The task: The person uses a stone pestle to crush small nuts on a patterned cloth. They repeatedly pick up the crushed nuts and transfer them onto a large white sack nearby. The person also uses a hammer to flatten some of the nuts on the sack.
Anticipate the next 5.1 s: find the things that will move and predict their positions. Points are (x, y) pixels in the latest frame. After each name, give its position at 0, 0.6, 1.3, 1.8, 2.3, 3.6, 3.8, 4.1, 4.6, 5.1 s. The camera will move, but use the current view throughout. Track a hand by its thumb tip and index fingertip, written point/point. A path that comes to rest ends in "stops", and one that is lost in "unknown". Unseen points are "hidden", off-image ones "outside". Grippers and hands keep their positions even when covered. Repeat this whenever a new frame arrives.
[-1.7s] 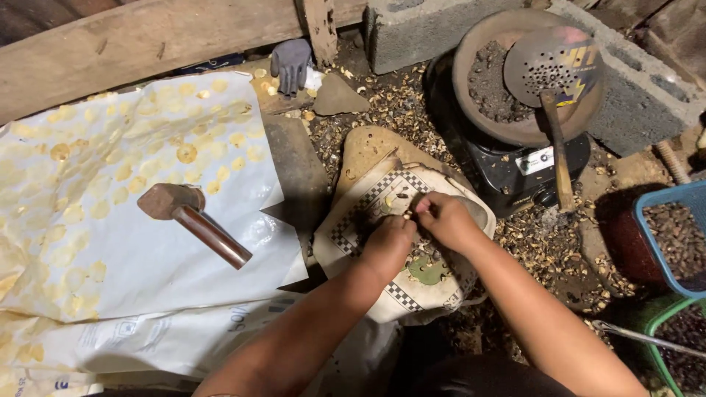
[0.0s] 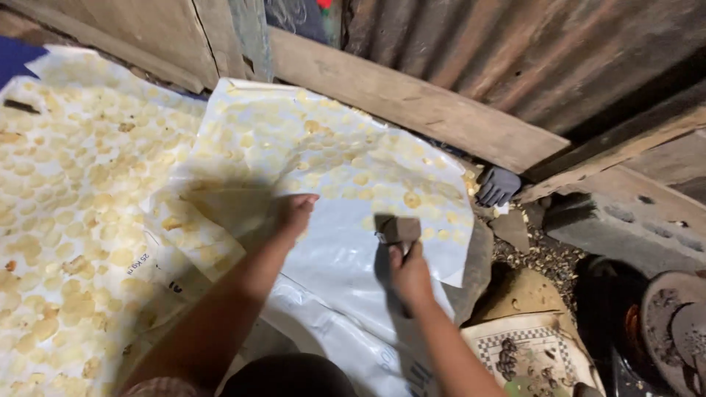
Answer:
short-handled metal hammer: (403, 245) (425, 185) (366, 220) (359, 236) (357, 227) (368, 172) (327, 210) (335, 210) (344, 203) (344, 237)
left hand: (307, 213)/(313, 204) (343, 209)/(343, 206) (315, 223)/(313, 219) (313, 224)/(310, 212) (310, 223)/(308, 220) (314, 214)/(314, 212) (290, 219)/(294, 211) (296, 230)/(289, 219) (303, 230)/(308, 222) (286, 231)/(287, 219)
right hand: (395, 247)/(411, 244) (399, 197)/(401, 203) (359, 223)/(378, 218) (353, 240)/(368, 239) (349, 232)/(368, 223) (339, 184)/(348, 180) (324, 214)/(341, 211) (324, 209)/(342, 204) (328, 205)/(344, 207) (332, 243)/(352, 236)

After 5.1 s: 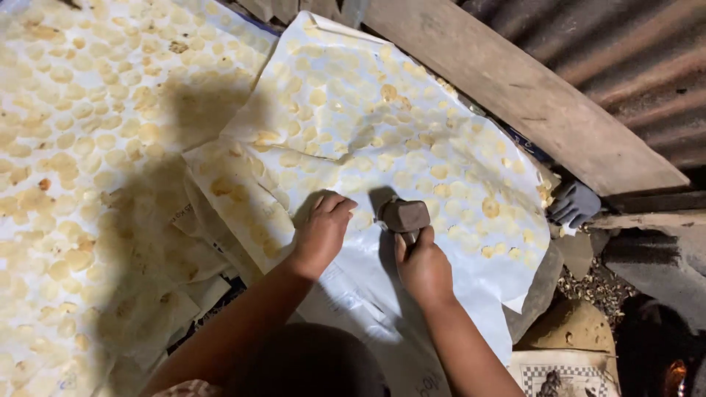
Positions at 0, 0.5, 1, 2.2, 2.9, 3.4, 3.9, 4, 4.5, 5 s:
short-handled metal hammer: (409, 230) (464, 196) (419, 219) (466, 255) (452, 245) (456, 267) (475, 313) (492, 316) (535, 289) (510, 263)
white plastic sack sheet with yellow flattened chips: (381, 165) (381, 165) (381, 165) (381, 165) (381, 165) (381, 165) (381, 165) (381, 165) (386, 165) (367, 155)
left hand: (351, 213)/(354, 199) (355, 197)/(361, 174) (323, 199)/(325, 178) (348, 333)/(356, 328) (337, 323)/(343, 316) (334, 301)/(340, 297) (378, 291)/(378, 288) (446, 252)/(448, 250) (502, 239)/(513, 237) (414, 185)/(411, 147)
right hand: (399, 236)/(422, 233) (424, 207)/(429, 205) (405, 225)/(416, 230) (377, 387)/(375, 371) (443, 259)/(465, 257) (449, 281)/(471, 282) (474, 315)/(490, 316) (500, 319)/(512, 324) (535, 284)/(539, 293) (517, 264)/(539, 270)

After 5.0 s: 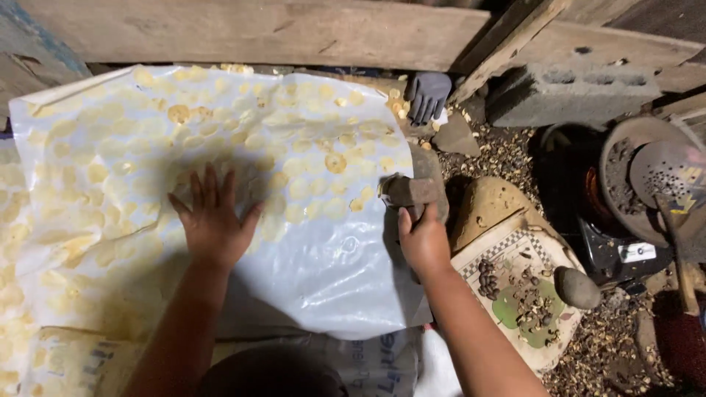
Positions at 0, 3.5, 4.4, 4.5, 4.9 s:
short-handled metal hammer: (414, 205) (344, 239) stops
perforated metal skimmer with wooden handle: (663, 205) outside (676, 199) stops
white plastic sack sheet with yellow flattened chips: (215, 198) (413, 249) stops
left hand: (261, 206)/(230, 173) (342, 333)/(350, 325) (440, 378)/(457, 335) (450, 341)/(475, 311) (500, 313)/(525, 285)
right hand: (408, 209)/(434, 199) (695, 291)/(705, 269) (603, 284)/(605, 268) (550, 290)/(551, 268) (593, 338)/(605, 330)

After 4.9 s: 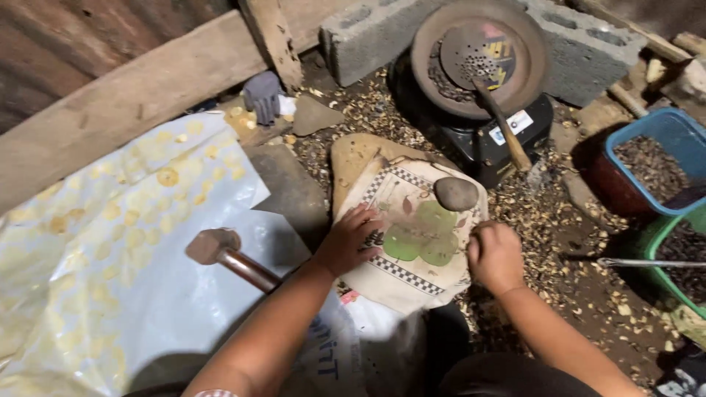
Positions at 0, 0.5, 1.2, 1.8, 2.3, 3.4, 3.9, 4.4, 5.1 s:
round grey stone pestle: (456, 194) (448, 196) (420, 216) (416, 215) (395, 208) (402, 204) (385, 211) (385, 211) (397, 206)
left hand: (378, 257)/(382, 224) (389, 234)/(386, 227) (381, 223)/(382, 211) (377, 224)/(374, 206) (370, 218)/(374, 207) (371, 222)/(370, 213) (370, 224)/(366, 209) (365, 219)/(366, 211) (370, 221)/(374, 207)
right hand: (470, 241)/(478, 230) (446, 200)/(452, 187) (419, 222)/(428, 201) (414, 225)/(421, 204) (400, 223)/(400, 198) (400, 212)/(406, 191) (386, 225)/(384, 200) (387, 222)/(387, 199) (394, 212)/(399, 192)

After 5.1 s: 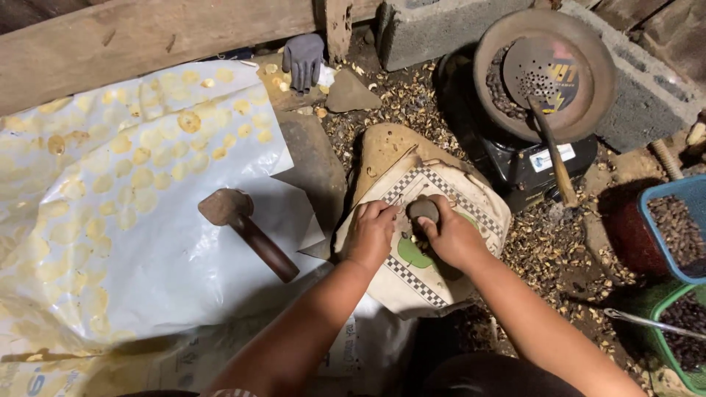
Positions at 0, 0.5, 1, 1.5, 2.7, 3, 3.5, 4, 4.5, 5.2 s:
round grey stone pestle: (424, 213) (425, 223) (422, 213) (416, 224) (456, 194) stops
left hand: (392, 223)/(399, 210) (400, 220)/(399, 210) (389, 223)/(392, 209) (394, 226)/(392, 218) (387, 229)/(395, 216) (406, 241)/(413, 235) (393, 218)/(403, 211) (409, 243)/(415, 239) (411, 229)/(416, 226) (403, 238)/(401, 235)
right hand: (421, 219)/(429, 199) (423, 236)/(428, 209) (422, 222)/(432, 198) (415, 237)/(420, 211) (436, 236)/(436, 230) (427, 244)/(430, 236) (453, 225)/(458, 226) (432, 264)/(433, 255) (452, 243)/(454, 241) (446, 236)/(447, 236)

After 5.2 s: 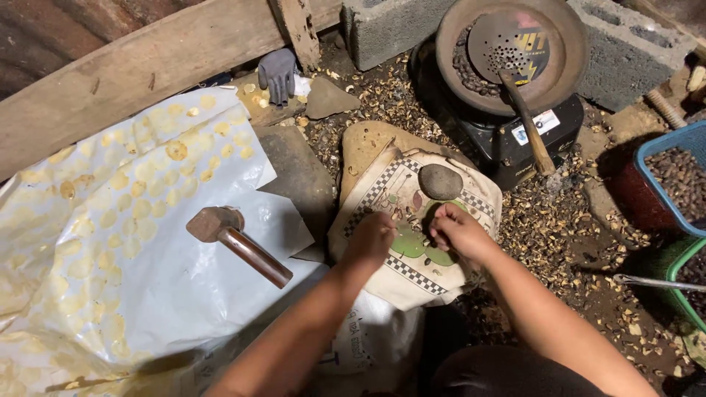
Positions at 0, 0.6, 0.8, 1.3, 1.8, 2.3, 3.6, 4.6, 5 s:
short-handled metal hammer: (235, 240) (235, 240) (235, 240) (235, 240) (235, 240) (235, 240) (219, 192) (178, 170) (209, 195)
handful of pale yellow nut kernels: hidden hidden hidden (389, 235) (399, 243) (395, 258) hidden hidden hidden
left hand: (392, 230)/(390, 227) (394, 228)/(391, 241) (401, 235)/(394, 238) (384, 215)/(397, 219) (390, 225)/(403, 230) (396, 235)/(403, 244) (211, 196)/(212, 188) (188, 205)/(184, 205) (171, 224)/(171, 214)
right hand: (433, 223)/(434, 222) (412, 228)/(411, 225) (430, 260)/(431, 252) (420, 231)/(421, 226) (408, 227)/(408, 223) (411, 227)/(414, 219) (222, 197)/(237, 188) (181, 181)/(199, 169) (212, 202)/(230, 185)

